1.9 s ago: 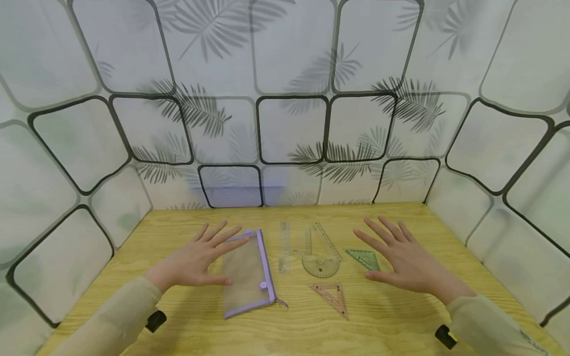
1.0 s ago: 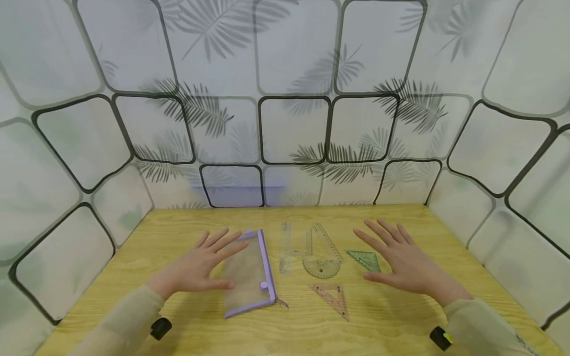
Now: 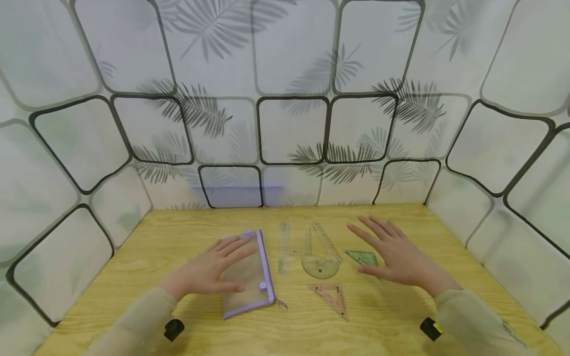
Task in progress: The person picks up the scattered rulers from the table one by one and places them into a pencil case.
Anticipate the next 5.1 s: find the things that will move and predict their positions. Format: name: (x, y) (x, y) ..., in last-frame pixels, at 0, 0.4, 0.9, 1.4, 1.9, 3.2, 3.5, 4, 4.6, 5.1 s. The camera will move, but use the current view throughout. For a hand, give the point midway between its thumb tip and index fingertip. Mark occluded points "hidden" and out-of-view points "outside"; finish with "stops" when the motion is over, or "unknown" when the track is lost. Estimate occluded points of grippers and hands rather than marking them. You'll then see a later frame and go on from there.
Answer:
translucent pencil case with purple zipper: (247, 274) (247, 274) (247, 274) (247, 274) (246, 274) (233, 278) (233, 280) (229, 283) (227, 285) (225, 287)
left hand: (251, 266) (264, 270) (273, 279) (276, 285) (268, 290) (257, 294) (258, 296) (254, 300) (251, 301) (249, 300)

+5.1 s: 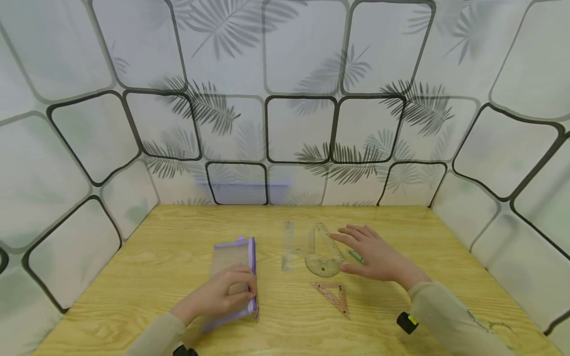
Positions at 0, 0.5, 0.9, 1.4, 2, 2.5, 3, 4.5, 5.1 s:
translucent pencil case with purple zipper: (231, 281) (229, 283) (228, 284) (221, 286) (212, 286) (212, 286) (212, 286) (216, 282) (219, 278)
left hand: (253, 295) (249, 298) (247, 304) (239, 310) (223, 311) (230, 304) (232, 281) (222, 286) (218, 277)
right hand: (335, 250) (333, 249) (333, 250) (331, 249) (330, 250) (325, 243) (325, 239) (335, 236) (341, 237)

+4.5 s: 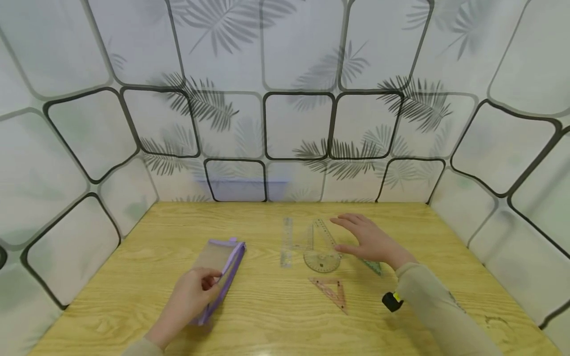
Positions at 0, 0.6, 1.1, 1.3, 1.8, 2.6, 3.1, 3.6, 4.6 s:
green triangle ruler: (373, 265) (373, 265) (373, 265) (373, 265) (373, 265) (373, 265) (373, 265) (364, 257) (363, 258)
left hand: (220, 282) (217, 274) (216, 271) (217, 269) (216, 264) (217, 266) (213, 271) stops
right hand: (333, 233) (339, 233) (344, 234) (345, 235) (349, 238) (353, 243) (354, 245) (357, 250) (359, 255)

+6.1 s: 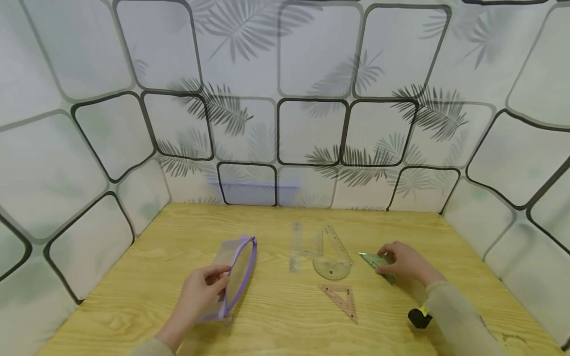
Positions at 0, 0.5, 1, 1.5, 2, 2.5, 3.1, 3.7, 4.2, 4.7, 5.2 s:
translucent pencil case with purple zipper: (229, 278) (230, 279) (229, 279) (229, 280) (229, 279) (229, 281) (230, 280) (232, 280) (236, 278) (238, 277) (241, 276)
green triangle ruler: (379, 264) (381, 265) (385, 267) (386, 268) (386, 268) (384, 265) (369, 257) (350, 257) (328, 254) (308, 251) (292, 251)
left hand: (230, 274) (231, 274) (230, 275) (229, 275) (230, 275) (231, 276) (232, 275) (233, 274) (237, 271) (241, 269) (241, 267)
right hand: (375, 263) (379, 261) (384, 261) (390, 263) (391, 260) (390, 256) (376, 248) (357, 247) (334, 245) (316, 240) (299, 239)

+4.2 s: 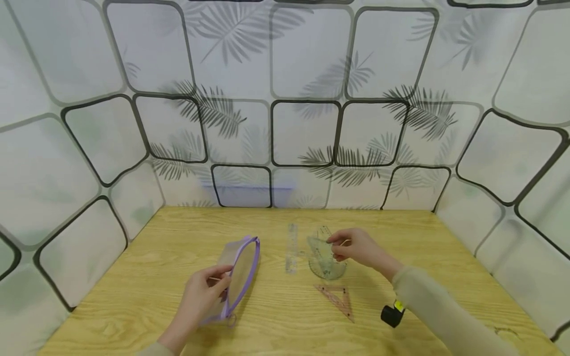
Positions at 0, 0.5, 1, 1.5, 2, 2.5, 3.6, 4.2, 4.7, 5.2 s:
green triangle ruler: (323, 254) (303, 251) (287, 251) (275, 256) (262, 258) (256, 261) (253, 263) (242, 270) stops
right hand: (329, 245) (311, 241) (295, 240) (281, 245) (270, 248) (266, 250) (261, 251) (261, 248) (263, 247) (268, 244)

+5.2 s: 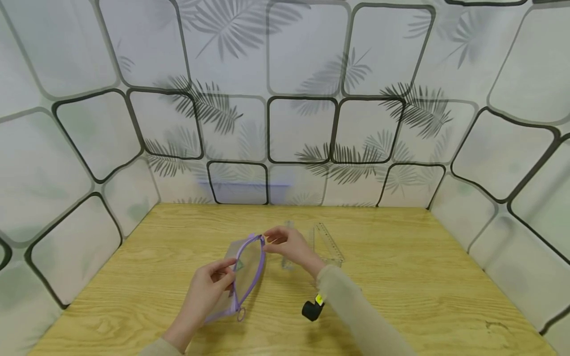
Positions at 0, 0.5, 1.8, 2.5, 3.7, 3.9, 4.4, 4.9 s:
right hand: (264, 241) (270, 236) (306, 230) (318, 230) (327, 239) stops

